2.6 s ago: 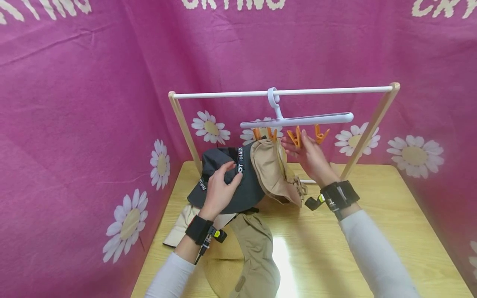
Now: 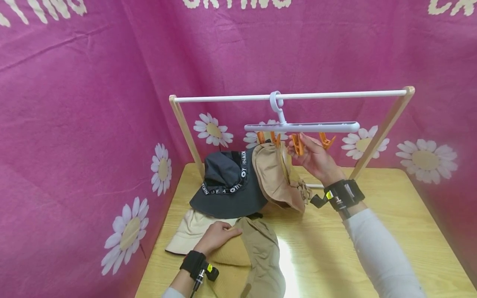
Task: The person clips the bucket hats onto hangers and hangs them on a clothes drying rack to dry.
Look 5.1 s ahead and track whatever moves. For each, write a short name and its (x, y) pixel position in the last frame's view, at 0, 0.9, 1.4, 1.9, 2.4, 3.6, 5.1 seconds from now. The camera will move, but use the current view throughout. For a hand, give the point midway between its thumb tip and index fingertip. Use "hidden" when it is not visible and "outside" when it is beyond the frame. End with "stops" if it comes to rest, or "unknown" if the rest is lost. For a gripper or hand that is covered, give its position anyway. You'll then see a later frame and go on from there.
khaki and mustard bucket hat: (249, 259) (257, 258) (259, 258) (261, 257) (266, 263) stops
left hand: (239, 230) (248, 234) (255, 226) (259, 223) (263, 228) (269, 231) (264, 244)

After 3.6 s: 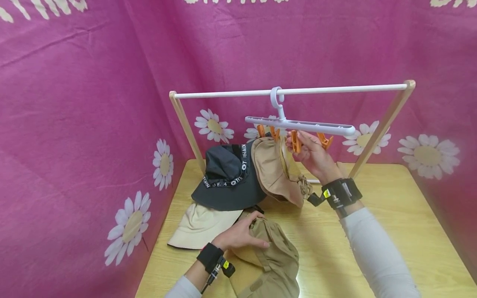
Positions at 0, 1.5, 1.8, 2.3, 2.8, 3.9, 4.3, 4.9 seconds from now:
khaki and mustard bucket hat: (265, 259) (268, 259) (266, 256) (265, 245) (267, 232) (276, 207) (276, 203) (272, 193)
left hand: (269, 226) (264, 239) (264, 232) (263, 219) (263, 204) (274, 180) (275, 175) (275, 169)
right hand: (295, 134) (292, 136) (291, 137) stops

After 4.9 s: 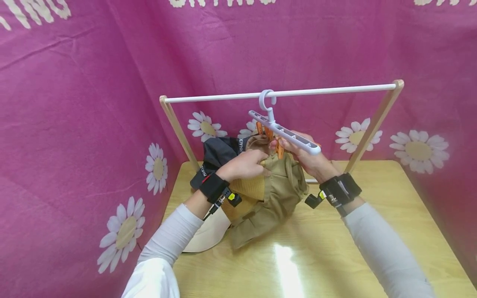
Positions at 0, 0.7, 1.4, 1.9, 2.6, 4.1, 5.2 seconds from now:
khaki and mustard bucket hat: (265, 195) (274, 185) (279, 184) (283, 186) (278, 188) (268, 180) (268, 180)
cream bucket hat: (209, 232) (209, 232) (209, 232) (209, 232) (209, 232) (208, 222) (209, 242)
left hand: (268, 171) (274, 163) (279, 165) (278, 166) (261, 172) (207, 204) (221, 211)
right hand: (279, 139) (279, 140) (284, 141) (296, 144) (303, 151) (306, 150) (302, 153)

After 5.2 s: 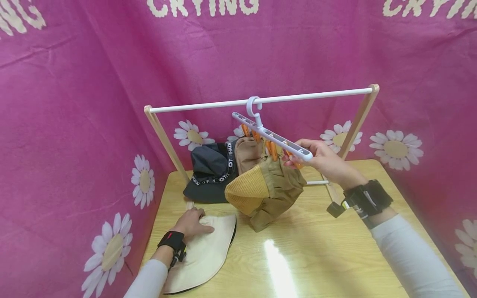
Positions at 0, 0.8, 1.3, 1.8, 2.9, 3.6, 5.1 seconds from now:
cream bucket hat: (201, 252) (203, 263) (203, 264) (209, 264) (222, 257) (245, 234) (259, 212)
left hand: (212, 219) (225, 231) (225, 231) (222, 227) (230, 224) (250, 208) (270, 184)
right hand: (290, 157) (286, 155) (286, 156) (283, 157) (280, 158) (278, 159) (276, 159)

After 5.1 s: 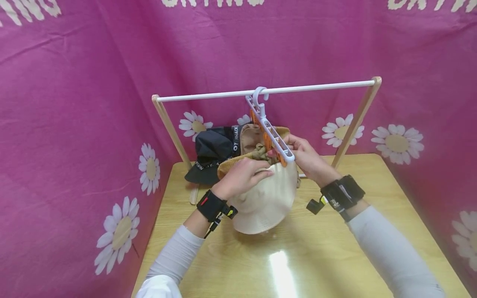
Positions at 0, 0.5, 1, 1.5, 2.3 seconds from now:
cream bucket hat: (262, 199) (260, 196) (264, 197) (289, 189) (301, 182)
lavender hanger with orange clips: (266, 125) (265, 125) (265, 125) (268, 123) (277, 119)
left hand: (272, 174) (273, 168) (275, 169) (288, 168) (298, 169)
right hand: (279, 150) (279, 150) (281, 152) (290, 148) (308, 136)

